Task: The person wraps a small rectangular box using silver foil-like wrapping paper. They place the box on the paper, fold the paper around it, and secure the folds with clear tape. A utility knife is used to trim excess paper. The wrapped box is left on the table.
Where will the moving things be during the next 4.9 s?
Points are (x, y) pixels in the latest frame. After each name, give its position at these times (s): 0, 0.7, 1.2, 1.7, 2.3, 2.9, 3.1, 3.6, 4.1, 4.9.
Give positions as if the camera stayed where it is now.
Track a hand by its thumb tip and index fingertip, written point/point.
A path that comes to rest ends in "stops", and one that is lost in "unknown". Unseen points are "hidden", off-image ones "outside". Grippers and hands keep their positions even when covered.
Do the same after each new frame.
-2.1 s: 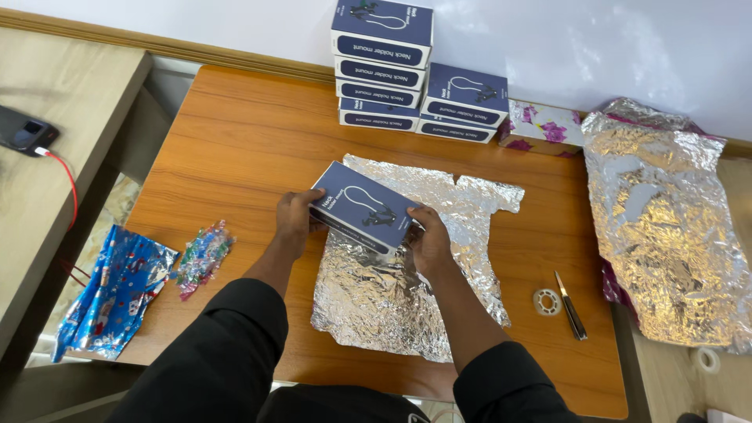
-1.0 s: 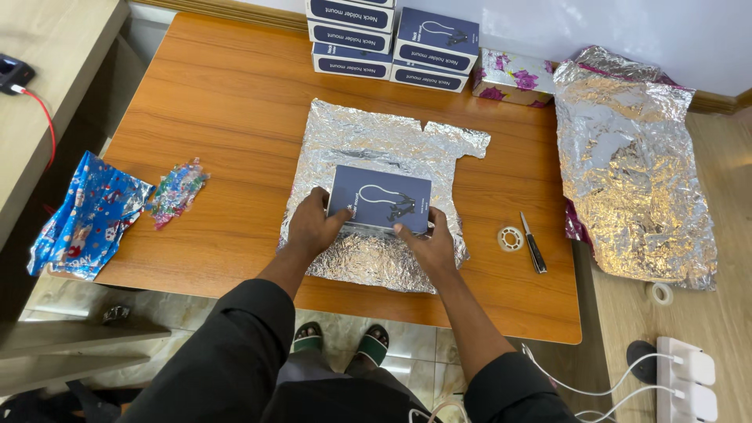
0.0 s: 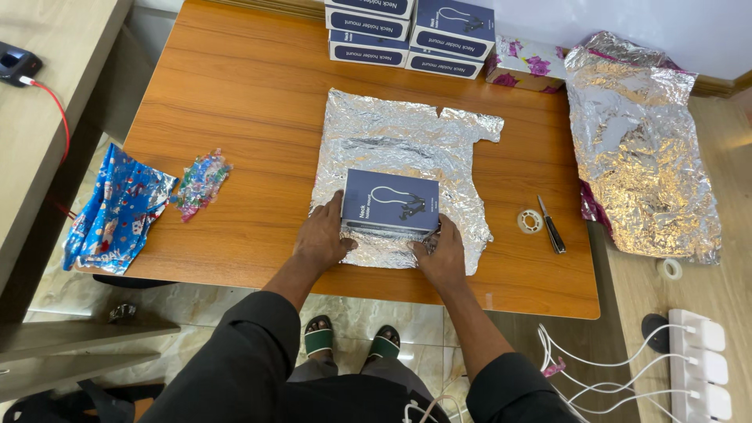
navy blue neck holder mount box: (390, 203) (391, 201) (395, 195) (395, 195) (395, 195) (395, 195) (395, 195) (395, 195) (395, 195) (395, 189)
silver foil wrapping sheet with purple flowers: (399, 181) (399, 181) (399, 181) (399, 181) (402, 178) (400, 174) (400, 169) (400, 161) (398, 156) (397, 155)
left hand: (354, 246)/(336, 190) (351, 245)/(337, 191) (359, 246)/(337, 199) (358, 249)/(341, 216) (370, 263)/(364, 250) (364, 246)/(365, 240) (360, 225)/(361, 220) (366, 202)/(367, 199) (363, 203)/(359, 196) (363, 202)/(349, 195)
right hand: (412, 244)/(438, 214) (431, 234)/(437, 211) (423, 251)/(439, 230) (408, 257)/(421, 238) (406, 252)/(413, 247) (408, 245)/(409, 243) (417, 232)/(422, 226) (428, 210)/(432, 207) (428, 203)/(440, 201) (431, 190)/(441, 186)

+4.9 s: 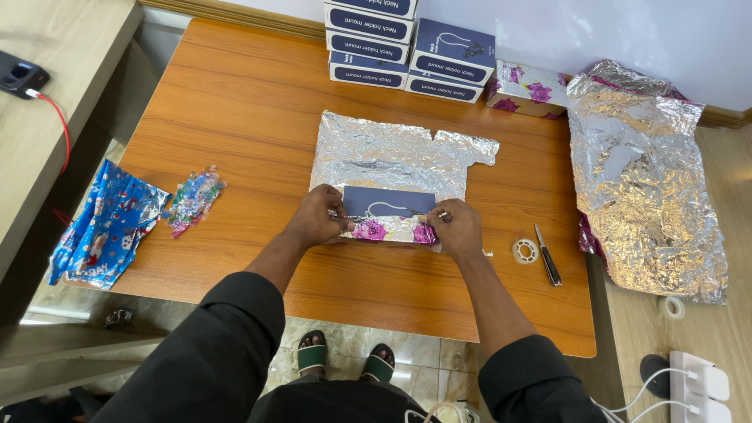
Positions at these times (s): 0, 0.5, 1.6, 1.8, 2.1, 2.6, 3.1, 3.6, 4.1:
left hand: (354, 228)/(340, 220) (355, 235)/(340, 183) (360, 211)/(334, 181) (372, 231)/(340, 182) (369, 239)/(342, 182) (363, 225)/(344, 183) (362, 226)/(346, 186) (364, 229)/(346, 190) (368, 228)/(373, 188)
right hand: (423, 218)/(434, 214) (422, 217)/(432, 198) (420, 217)/(433, 207) (421, 216)/(431, 220) (422, 219)/(428, 230) (423, 222)/(428, 230) (425, 227)/(434, 194) (422, 234)/(422, 201) (422, 234)/(421, 203)

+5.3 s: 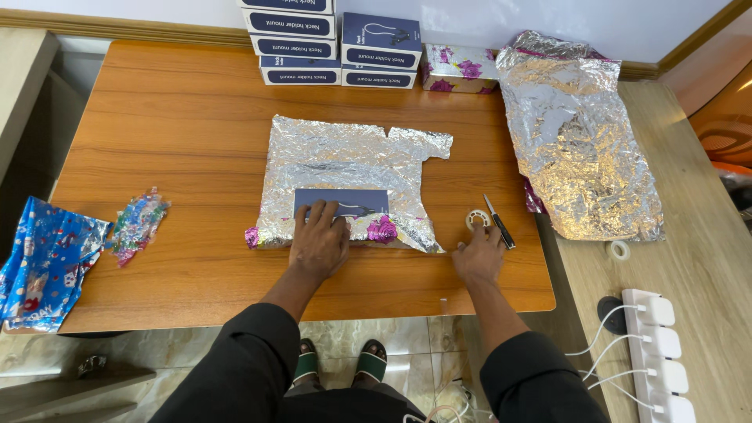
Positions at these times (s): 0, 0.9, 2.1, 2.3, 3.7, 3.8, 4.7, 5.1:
clear tape roll with spoked core: (477, 220) (454, 200) (369, 213) (364, 210) (351, 212) (351, 212) (350, 207) (354, 201)
left hand: (346, 229)/(340, 224) (339, 232)/(339, 226) (334, 230)/(340, 227) stops
right hand: (460, 245)/(475, 224) (447, 209)/(454, 203) (369, 224)/(370, 203) (362, 221)/(361, 199) (360, 225)/(343, 194) (361, 223)/(344, 193) (355, 222)/(341, 190) (352, 221)/(346, 186)

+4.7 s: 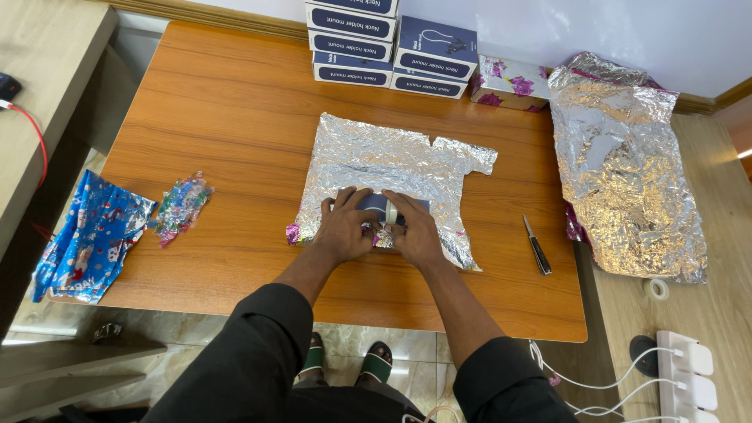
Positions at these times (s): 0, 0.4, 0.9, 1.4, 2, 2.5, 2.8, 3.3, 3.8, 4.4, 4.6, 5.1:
clear tape roll with spoked core: (391, 211) (393, 206) (400, 209) (405, 216) (406, 218) (404, 219) (403, 218) (402, 214) stops
left hand: (367, 236)/(376, 225) (366, 236)/(374, 229) (366, 234)/(375, 231) (372, 233)/(376, 230) (388, 226)/(386, 216) (388, 225)/(383, 214) (391, 225)/(381, 218) (384, 232)/(375, 223) (384, 231)/(376, 222) stops
right hand: (393, 227)/(383, 193) (388, 224)/(386, 190) (389, 227)/(395, 200) (404, 219)/(400, 203) (405, 219)/(404, 204) (402, 222)/(403, 204) (399, 225)/(401, 206) (393, 226)/(398, 199) (394, 221)/(402, 196) (395, 217)/(401, 196) (395, 217)/(402, 195) (395, 218)/(399, 200)

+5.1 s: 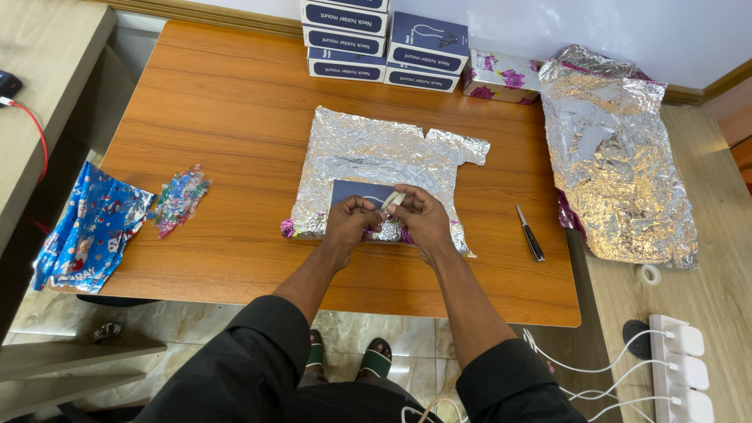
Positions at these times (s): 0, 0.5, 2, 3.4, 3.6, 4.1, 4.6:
clear tape roll with spoked core: (394, 201) (400, 198) (387, 206) (382, 195) stops
left hand: (383, 216)/(373, 209) (373, 210)/(372, 200) (375, 221)/(374, 216) (365, 220)/(365, 217) stops
right hand: (391, 208)/(394, 190) (395, 207)/(400, 188) (386, 216)/(384, 197) (387, 215)/(378, 202) (385, 216)/(375, 205) (384, 216)/(374, 203) (389, 215)/(374, 197)

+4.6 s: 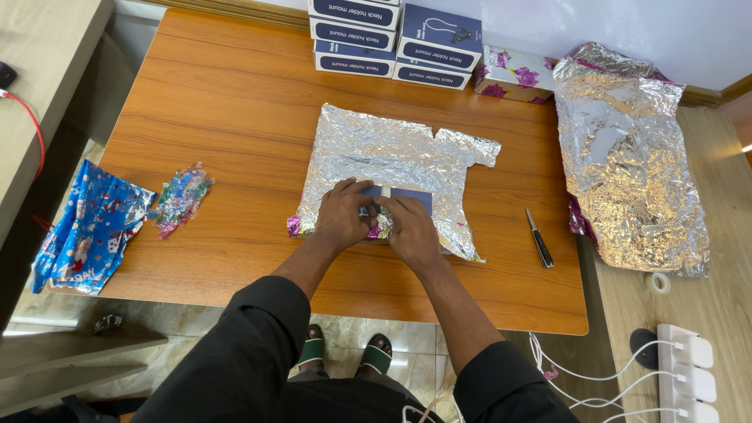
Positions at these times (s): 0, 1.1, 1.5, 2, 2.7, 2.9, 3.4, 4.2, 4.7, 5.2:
left hand: (368, 219)/(370, 218) (384, 223)/(372, 182) (380, 222)/(381, 187) (385, 214)/(381, 187) (389, 216)/(380, 188) (387, 217)/(378, 186) (388, 220)/(378, 188) (389, 219)/(380, 188) (393, 214)/(387, 191) (385, 216)/(383, 193)
right hand: (396, 217)/(381, 198) (393, 208)/(385, 184) (397, 204)/(386, 190) (397, 192)/(389, 182) (392, 199)/(387, 185) (385, 201)/(382, 187) (385, 193)/(386, 185) (393, 197)/(387, 183) stops

